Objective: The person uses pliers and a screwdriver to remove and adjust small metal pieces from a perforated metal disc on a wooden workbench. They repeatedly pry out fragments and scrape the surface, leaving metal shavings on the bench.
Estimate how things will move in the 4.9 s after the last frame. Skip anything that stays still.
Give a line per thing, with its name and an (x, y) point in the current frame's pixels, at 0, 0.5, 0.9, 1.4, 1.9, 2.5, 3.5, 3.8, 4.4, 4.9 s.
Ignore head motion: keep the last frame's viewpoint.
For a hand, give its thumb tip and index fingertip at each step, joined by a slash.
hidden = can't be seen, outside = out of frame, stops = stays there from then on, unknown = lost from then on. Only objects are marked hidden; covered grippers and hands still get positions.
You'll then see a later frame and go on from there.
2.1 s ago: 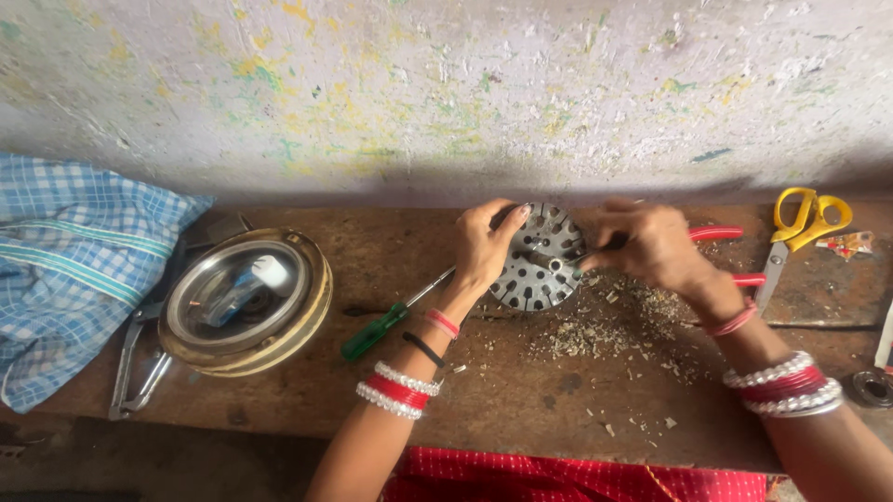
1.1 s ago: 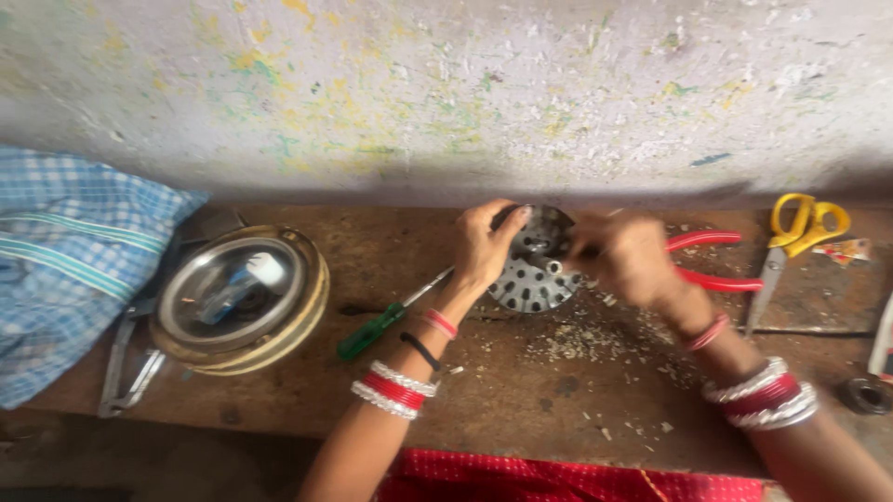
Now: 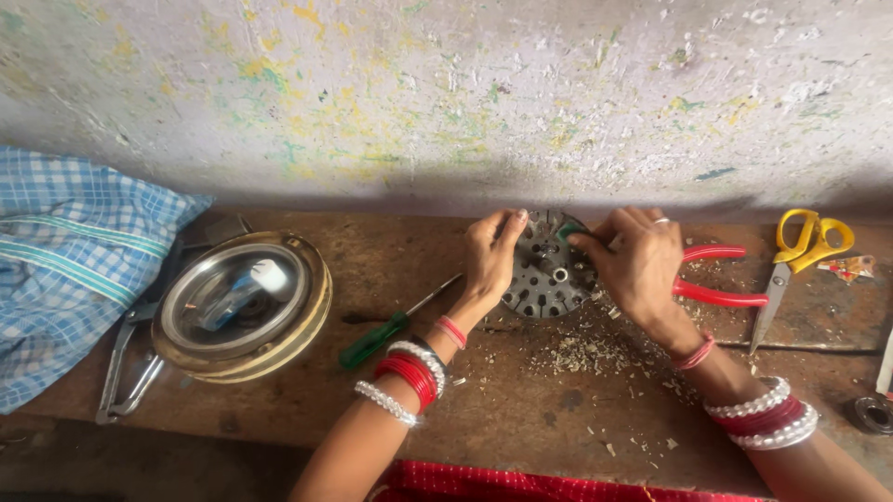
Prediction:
green sandpaper piece: (572, 233) (554, 235) (550, 251) (568, 242) (563, 228) (544, 238) (628, 195) (633, 219) (632, 202) (597, 254)
left hand: (523, 214)/(528, 228) (521, 215)/(531, 230) (531, 217)/(535, 226) (535, 220)/(538, 230) (529, 221)/(534, 231) (518, 217)/(512, 253) (539, 228)/(540, 232) (541, 225)/(542, 228) (557, 305)/(567, 221) (552, 301)/(552, 207)
right hand: (578, 233)/(602, 235) (556, 237)/(575, 238) (562, 228)/(581, 233) (563, 241)/(586, 244) (564, 239)/(584, 244) (553, 233)/(572, 234) (634, 188)/(645, 195) (640, 213)/(640, 204) (629, 208)/(633, 204) (586, 259)/(592, 249)

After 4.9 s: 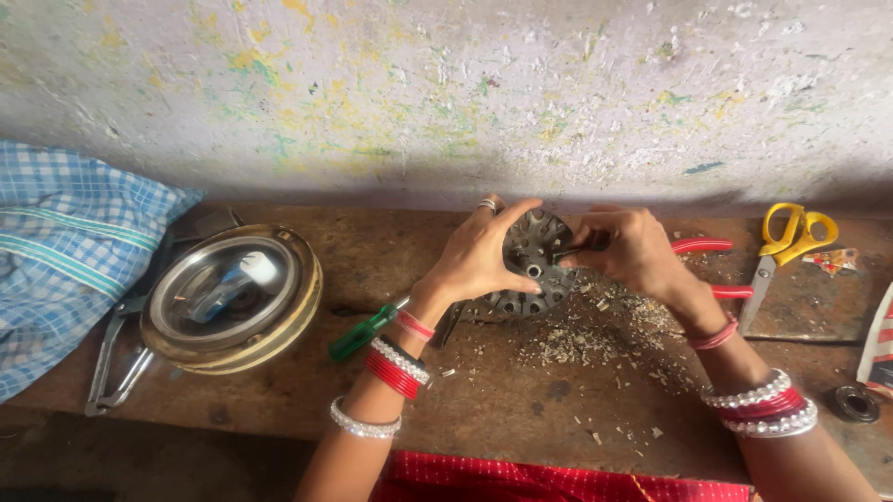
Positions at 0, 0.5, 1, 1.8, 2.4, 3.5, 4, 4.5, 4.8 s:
green sandpaper piece: (583, 247) (607, 248) (595, 252) (581, 269) (573, 293) (566, 289) (557, 300) stops
left hand: (538, 295)/(538, 201) (541, 295)/(542, 204) (540, 291)/(541, 201) (531, 281)/(540, 200) (530, 281)/(539, 201) (530, 281)/(537, 202) (527, 279)/(538, 199) (507, 269)/(539, 200) (513, 271)/(538, 199)
right hand: (572, 252)/(578, 242) (577, 261)/(591, 258) (572, 262)/(590, 257) (555, 283)/(570, 272) (555, 282)/(571, 282) (553, 283)/(565, 282) (544, 291)/(555, 286) (540, 286)/(553, 280) (538, 298)/(554, 292)

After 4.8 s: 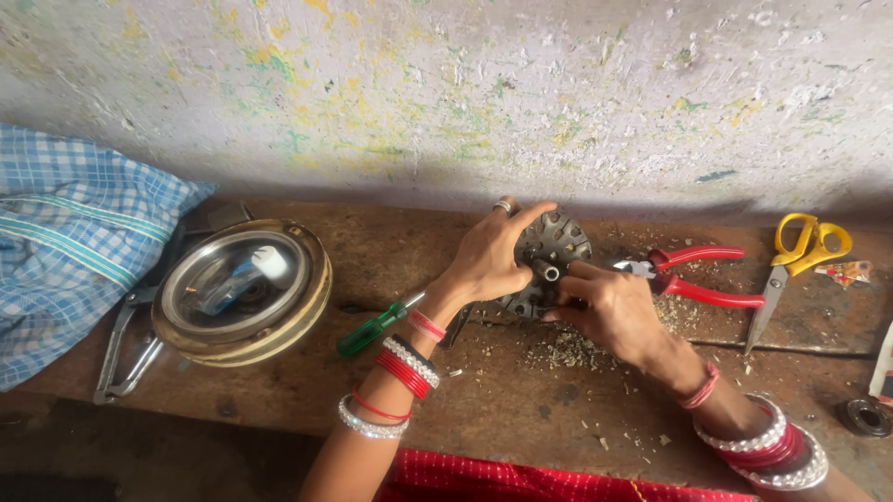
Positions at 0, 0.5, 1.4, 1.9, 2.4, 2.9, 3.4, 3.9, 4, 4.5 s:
green sandpaper piece: (567, 303) (592, 272) (599, 276) (607, 254) (608, 257) (582, 288) (605, 239) (597, 237) (589, 240) (570, 261)
left hand: (525, 272)/(552, 202) (532, 276)/(552, 201) (526, 274)/(550, 206) (530, 276)/(552, 207) (532, 273)/(553, 204) (529, 271)/(554, 203) (535, 220)/(533, 218) (525, 241)/(517, 228) (527, 226)/(518, 221) (535, 221)/(536, 225)
right hand: (550, 300)/(565, 295) (564, 283)/(574, 285) (576, 281)/(586, 276) (584, 262)/(595, 265) (580, 262)/(589, 264) (573, 268)/(578, 275) (612, 233)/(621, 234) (610, 238)/(613, 233) (602, 242)/(604, 239) (577, 255)/(591, 259)

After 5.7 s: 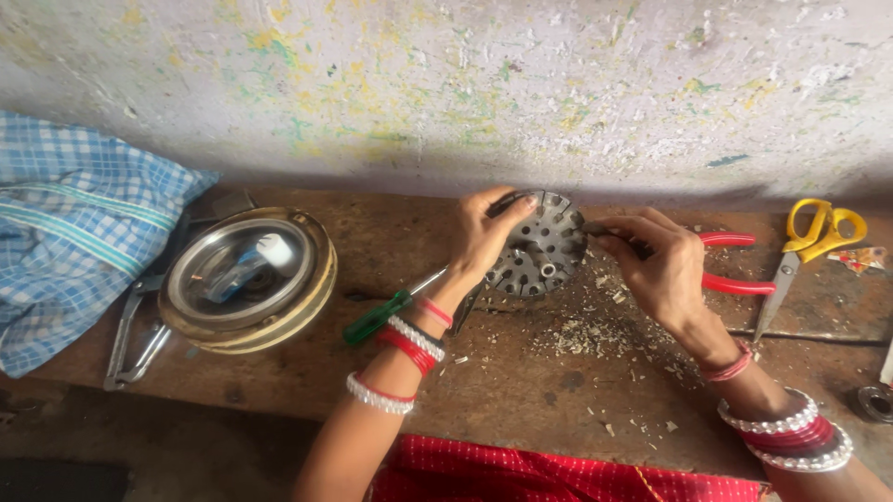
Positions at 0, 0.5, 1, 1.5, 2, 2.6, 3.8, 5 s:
green sandpaper piece: (603, 230) (593, 241) (610, 248) (618, 231) (614, 261) (601, 276) (611, 275) (611, 275)
dark folded sandpaper strip: (465, 308) (465, 308) (465, 308) (465, 308) (465, 308) (446, 302) (598, 236) (619, 236)
left hand: (531, 203)/(531, 199) (546, 211)/(547, 212) (548, 210)/(548, 208) (509, 193)/(506, 199) (466, 289)/(446, 278) (449, 282)/(438, 281) (588, 248)/(585, 223) (579, 228)/(585, 232)
right hand: (601, 235)/(600, 225) (590, 246)/(586, 241) (594, 246)/(602, 232) (602, 241)/(599, 220) (596, 270)/(596, 262) (598, 260)/(600, 250) (603, 247)/(607, 219) (604, 244)/(604, 226)

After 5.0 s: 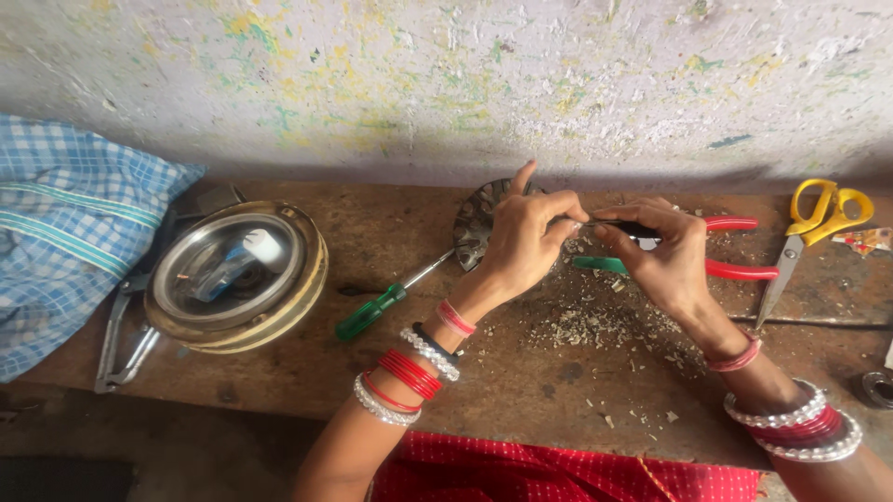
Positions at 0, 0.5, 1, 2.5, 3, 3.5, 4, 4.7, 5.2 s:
dark folded sandpaper strip: (614, 224) (597, 220) (595, 233) (614, 226) (597, 230) (607, 237) (602, 233) (620, 232) (606, 226)
left hand: (573, 217)/(580, 221) (570, 214)/(578, 220) (580, 223)/(582, 231) (579, 221)/(583, 219) (585, 227)/(587, 232) (586, 230)/(587, 233) (590, 234)/(591, 232) (574, 219)/(578, 233) (571, 218)/(571, 233)

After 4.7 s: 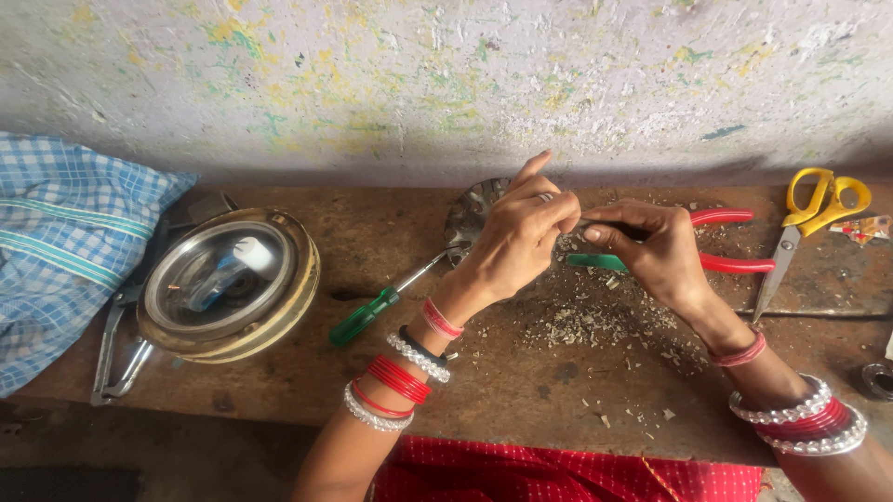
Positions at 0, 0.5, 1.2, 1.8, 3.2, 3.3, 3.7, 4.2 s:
perforated metal disc with shaft: (498, 233) (498, 233) (498, 233) (512, 240) (538, 224) stops
dark folded sandpaper strip: (608, 226) (594, 220) (614, 225) (620, 211) (594, 217) (591, 218) (582, 213) (581, 210)
left hand: (562, 214)/(565, 228) (558, 213)/(558, 229) (544, 203)/(532, 162) (523, 217)/(521, 208) (542, 226)/(551, 193) (544, 225)/(552, 197) (543, 218)/(544, 180) (542, 224)/(543, 181)
right hand: (591, 233)/(586, 216) (592, 223)/(594, 212) (591, 225)/(591, 214) (614, 209)/(615, 197) (590, 219)/(591, 210) (586, 220)/(589, 212) (590, 221)/(580, 215) (584, 219)/(587, 211)

